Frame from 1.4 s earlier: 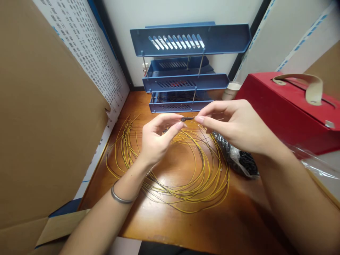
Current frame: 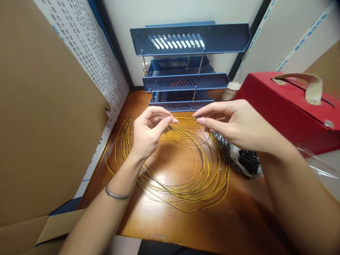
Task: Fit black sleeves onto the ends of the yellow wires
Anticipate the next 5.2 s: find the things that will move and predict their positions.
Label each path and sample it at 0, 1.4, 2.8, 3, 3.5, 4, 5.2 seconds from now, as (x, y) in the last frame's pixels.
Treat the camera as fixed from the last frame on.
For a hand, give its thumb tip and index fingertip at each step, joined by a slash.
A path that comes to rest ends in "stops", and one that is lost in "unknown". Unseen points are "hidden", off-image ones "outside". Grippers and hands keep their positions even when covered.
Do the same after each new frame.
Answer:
yellow wire: (186, 118) (188, 125) (186, 128) (187, 127) (185, 123) (181, 116) (193, 126)
small black sleeve: (198, 117) (197, 125) (196, 125) (193, 125) (190, 121) (196, 117) (198, 124)
left hand: (177, 118)/(170, 117) (182, 124)/(180, 131) (180, 126)/(181, 120) (183, 128)/(185, 110) (183, 130)/(183, 123) (168, 119)/(169, 115) (189, 128)/(187, 126)
right hand: (196, 120)/(191, 121) (195, 129)/(193, 130) (197, 128)/(194, 129) (193, 128)/(188, 130) (188, 125)/(184, 125) (196, 120)/(194, 119) (196, 127)/(196, 129)

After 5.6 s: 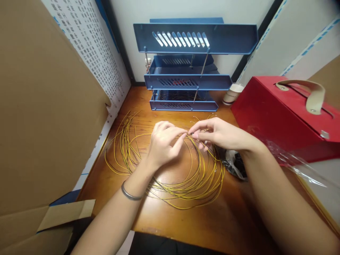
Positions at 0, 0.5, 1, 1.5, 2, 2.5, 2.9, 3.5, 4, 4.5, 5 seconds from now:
yellow wire: (187, 134) (183, 129) (177, 130) (175, 130) (176, 129) (175, 130) (172, 128) (169, 132) (166, 127) (166, 132) (162, 131)
left hand: (185, 136)/(186, 135) (191, 141)/(192, 140) (188, 134)/(190, 133) (187, 131)/(185, 134) (191, 134)/(191, 132) (189, 134)/(191, 134) (188, 133)/(189, 133) (187, 132)/(186, 131) (179, 125)/(176, 128) (188, 132)/(186, 135) (191, 135)/(189, 134)

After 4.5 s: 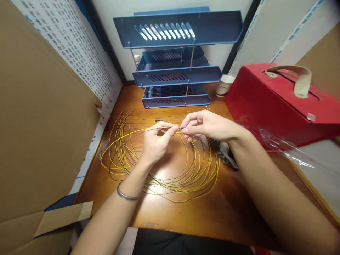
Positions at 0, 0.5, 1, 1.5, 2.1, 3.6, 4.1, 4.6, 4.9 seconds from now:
yellow wire: (157, 128) (153, 128) (147, 129) (143, 127) (132, 124) (159, 139) (131, 132) (115, 184) (121, 202)
small black sleeve: (182, 128) (184, 128) (185, 131) (240, 157) hidden hidden hidden hidden hidden
left hand: (179, 127)/(178, 130) (182, 129)/(180, 129) (177, 126)/(176, 128) (178, 127)/(176, 128) (166, 119)/(166, 121) unknown
right hand: (181, 133)/(183, 131) (182, 132)/(184, 131) (185, 136)/(187, 133) (239, 161)/(239, 154) (210, 148)/(217, 158) (148, 181)/(140, 151) (198, 129)/(194, 130) (222, 119)/(220, 110) (235, 125)/(232, 125)

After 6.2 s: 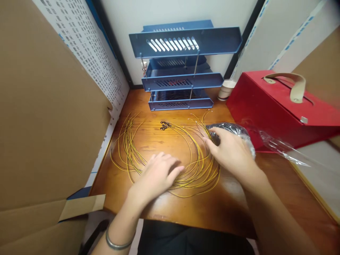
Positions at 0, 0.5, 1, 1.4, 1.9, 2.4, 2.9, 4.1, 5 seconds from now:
yellow wire: (178, 186) (189, 180) (196, 140) (197, 140) (198, 148) hidden hidden hidden hidden
yellow wire: hidden hidden hidden hidden hidden hidden hidden (188, 133) (200, 153)
left hand: (183, 167)/(181, 167) (200, 163)/(192, 169) (193, 145)/(194, 150) (195, 147)/(194, 159) (193, 149)/(186, 156) (184, 141)/(181, 140) (180, 135)/(184, 125) (177, 131)/(178, 130) (194, 138)/(192, 137)

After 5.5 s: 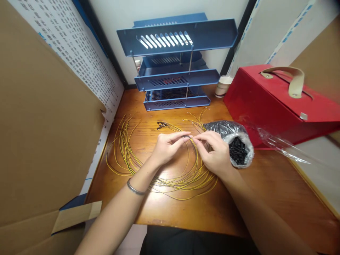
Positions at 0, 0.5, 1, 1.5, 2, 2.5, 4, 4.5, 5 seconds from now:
yellow wire: (196, 154) (195, 154) (196, 155) (196, 155) (196, 155) (196, 156) (194, 151) (190, 141) (188, 145)
small black sleeve: (186, 137) (186, 134) (188, 137) (188, 137) (189, 137) (188, 142) (191, 138) (191, 139) (198, 135)
left hand: (188, 139)/(191, 135) (188, 136)/(188, 131) (188, 138)/(188, 134) (190, 140)/(190, 136) (190, 139)/(190, 135) (188, 143)/(193, 137) (193, 141)/(189, 150) (190, 142)/(187, 151) (191, 144)/(191, 146)
right hand: (195, 140)/(193, 141) (195, 140)/(192, 140) (195, 140)/(193, 142) (194, 141)/(194, 143) (195, 141)/(194, 142) (192, 143)/(191, 142) (196, 141)/(190, 138) (195, 141)/(189, 138) (200, 138)/(194, 133)

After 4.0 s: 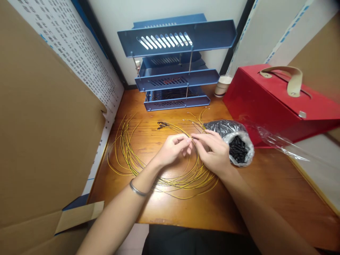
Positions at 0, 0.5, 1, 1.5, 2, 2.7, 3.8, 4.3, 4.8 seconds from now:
yellow wire: (195, 150) (192, 141) (189, 144) (181, 130) (170, 138) (166, 127) (165, 130) (163, 130) (165, 132)
small black sleeve: (192, 137) (192, 138) (199, 134) (198, 134) (191, 140) stops
left hand: (194, 140)/(190, 149) (192, 141)/(188, 150) (192, 143)/(192, 145) (172, 126)/(178, 138) (186, 133)/(185, 147) (181, 127)/(184, 140) (178, 122)/(173, 142) (182, 124)/(176, 143) (188, 131)/(181, 149)
right hand: (197, 140)/(191, 137) (196, 140)/(190, 137) (201, 137)/(195, 132) (199, 137)/(194, 134) (192, 142)/(188, 139) (188, 146)/(186, 143) (187, 145)/(186, 143) stops

